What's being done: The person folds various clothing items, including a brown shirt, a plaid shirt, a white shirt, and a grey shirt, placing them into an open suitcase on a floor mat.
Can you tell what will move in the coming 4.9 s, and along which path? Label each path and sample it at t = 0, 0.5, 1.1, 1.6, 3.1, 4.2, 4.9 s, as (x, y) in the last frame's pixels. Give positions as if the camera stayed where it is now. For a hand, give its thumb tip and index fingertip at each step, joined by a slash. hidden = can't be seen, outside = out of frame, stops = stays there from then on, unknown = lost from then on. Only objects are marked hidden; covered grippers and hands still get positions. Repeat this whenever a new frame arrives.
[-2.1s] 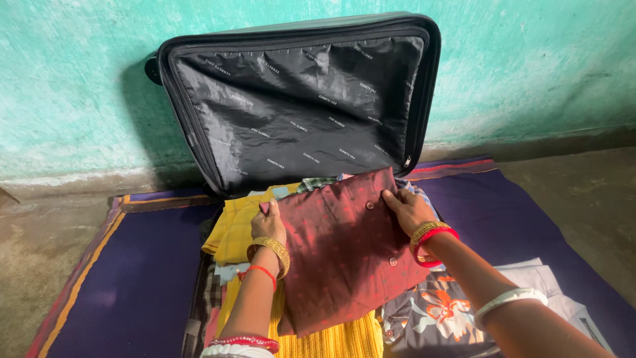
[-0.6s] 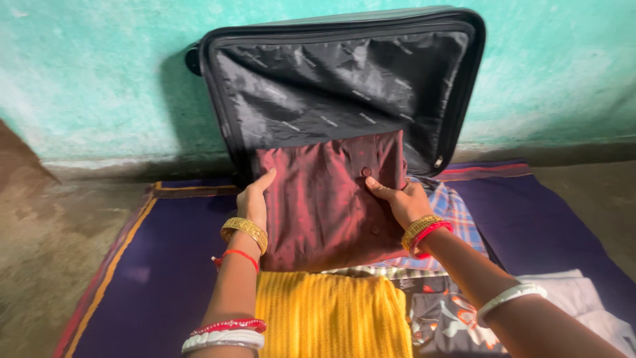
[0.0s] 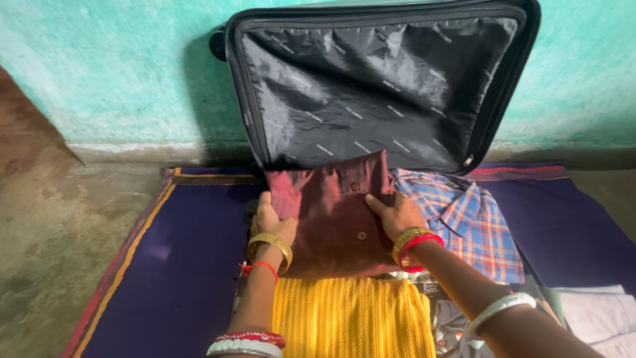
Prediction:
maroon brown shirt: (330, 221) (319, 219) (310, 224) (300, 217) stops
white collared shirt: (598, 320) (598, 320) (598, 320) (598, 320) (598, 320) (598, 320) outside
left hand: (292, 219)/(270, 195) (322, 195)/(282, 167) (386, 207)/(356, 172) (375, 228)/(375, 190) (403, 221)/(386, 178) (583, 284)/(581, 261) (588, 340)/(556, 296)
right hand: (367, 197)/(389, 198) (380, 222)/(388, 199) (389, 258)/(388, 199) (402, 264)/(384, 211) (452, 247)/(426, 203) (612, 322)/(622, 288) outside/(625, 349)

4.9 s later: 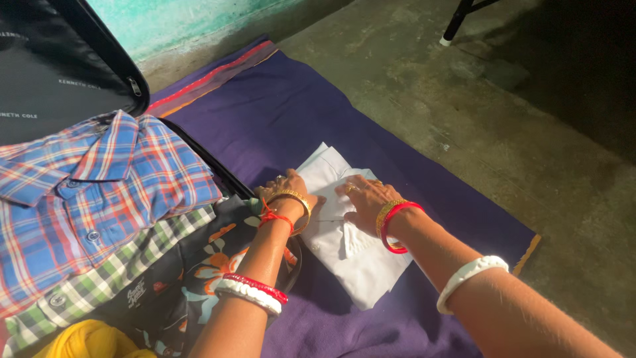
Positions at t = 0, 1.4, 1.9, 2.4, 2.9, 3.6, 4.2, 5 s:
white collared shirt: (348, 229) (293, 167) (299, 127) outside hidden outside outside outside
left hand: (319, 201)/(288, 178) (274, 150)/(266, 155) (307, 77)/(311, 102) (106, 90)/(129, 81) outside outside outside outside
right hand: (346, 218)/(338, 192) (313, 220)/(309, 174) (325, 123)/(340, 112) (114, 12)/(159, 39) outside outside outside (108, 182)/(142, 182)

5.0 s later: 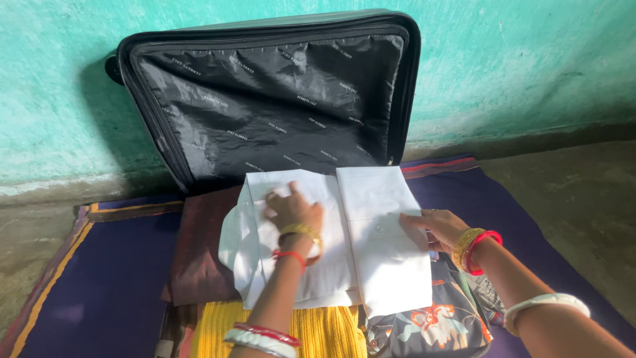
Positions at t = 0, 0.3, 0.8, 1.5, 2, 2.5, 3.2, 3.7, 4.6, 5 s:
white collared shirt: (333, 239) (340, 240) (336, 241) (304, 244) (297, 247) (293, 247) (297, 246) (298, 245) (327, 247) (324, 246)
left hand: (317, 205)/(289, 183) (299, 217)/(245, 215) (267, 216)/(234, 222) (226, 225)/(192, 205) (305, 226)/(298, 200) (328, 233)/(297, 200) (333, 214)/(323, 209) (337, 196)/(331, 191) (393, 220)/(381, 219) (406, 243)/(383, 229)
right hand: (404, 216)/(404, 223) (399, 221)/(402, 223) (395, 212)/(400, 217) (363, 215)/(386, 205) (308, 225)/(327, 202) (346, 189)/(348, 180) (356, 208)/(347, 198) (338, 219)/(352, 197) (464, 223)/(468, 217) (430, 236)/(430, 231)

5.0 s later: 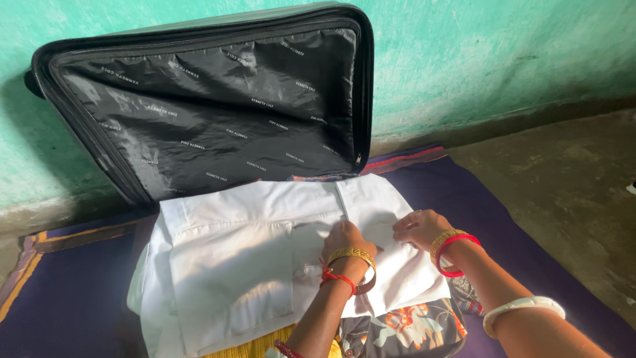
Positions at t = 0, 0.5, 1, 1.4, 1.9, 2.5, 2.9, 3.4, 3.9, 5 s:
white collared shirt: (288, 259) (286, 258) (284, 261) (286, 263) (278, 258) (235, 268) (238, 259) (228, 267) (229, 270) (167, 194)
left hand: (372, 247)/(348, 234) (341, 222)/(335, 228) (356, 243)/(343, 245) (350, 239)/(331, 222) (335, 227)/(328, 223) (175, 193)/(210, 219) (168, 244)/(177, 252) (188, 235)/(151, 224) (292, 296)/(257, 239) (198, 184)/(216, 175)
right hand: (396, 237)/(397, 230) (399, 233)/(398, 227) (393, 250)/(401, 244) (388, 241)/(415, 220) (371, 193)/(365, 196) (199, 241)/(217, 226) (201, 243)/(199, 234) (250, 239)/(276, 204) (269, 228)/(300, 210) (170, 230)/(160, 204)

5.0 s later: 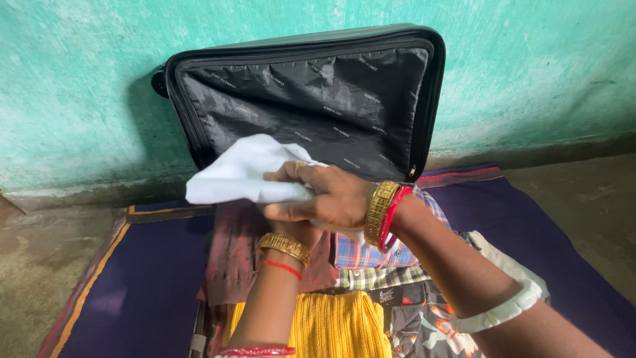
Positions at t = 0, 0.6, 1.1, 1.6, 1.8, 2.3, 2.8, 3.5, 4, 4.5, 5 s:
white collared shirt: (268, 179) (302, 198) (338, 253) (345, 250) (341, 247) (341, 251) (334, 252) (336, 252) (336, 251) (336, 251) (341, 256)
left hand: (284, 175)/(300, 169) (282, 182)/(313, 170) (264, 203)/(280, 210) (287, 208)/(276, 211) (273, 207)/(267, 211) (271, 209)/(259, 205) (403, 255)/(393, 214) (407, 271)/(390, 217) (363, 310)/(391, 226) (398, 266)/(383, 216) (318, 237)/(297, 200)
right hand: (282, 205)/(271, 185) (357, 176)/(345, 193) (387, 217)/(389, 221) (393, 202)/(390, 201) (393, 197)/(392, 203) (398, 207)/(397, 209) (407, 278)/(415, 286) (421, 296)/(417, 291) (410, 275)/(423, 274) (397, 274)/(404, 266) (421, 261)/(420, 269)

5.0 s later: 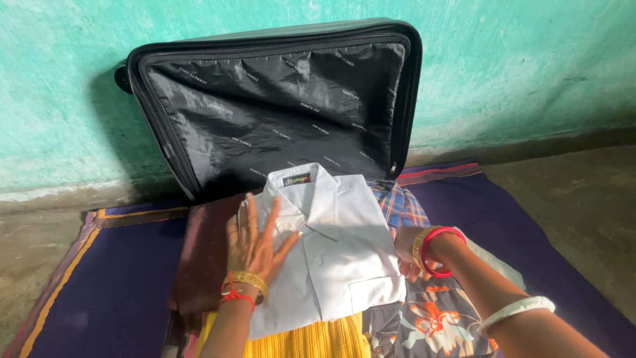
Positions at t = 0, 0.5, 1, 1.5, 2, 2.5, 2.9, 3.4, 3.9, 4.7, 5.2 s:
white collared shirt: (320, 254) (319, 250) (320, 251) (321, 251) (379, 269) (366, 166) (345, 214) (342, 224) (402, 299) (400, 305) (400, 305)
left hand: (296, 234)/(274, 197) (246, 223)/(240, 212) (262, 222)/(253, 227) (266, 218)/(259, 217) (331, 257)/(308, 240) (314, 157)/(311, 144) (294, 214)/(281, 218) (300, 215)/(264, 209) (342, 297)/(329, 276) (360, 287)/(361, 233) (356, 282)/(355, 230)
right hand: (400, 257)/(399, 264) (365, 217)/(376, 203) (362, 227)/(376, 226) (366, 228)/(374, 228) (430, 261)/(431, 262) (430, 163)/(425, 163) (403, 219)/(421, 235) (395, 219)/(401, 228) (453, 293)/(453, 287) (428, 261)/(425, 227) (384, 310)/(380, 227)

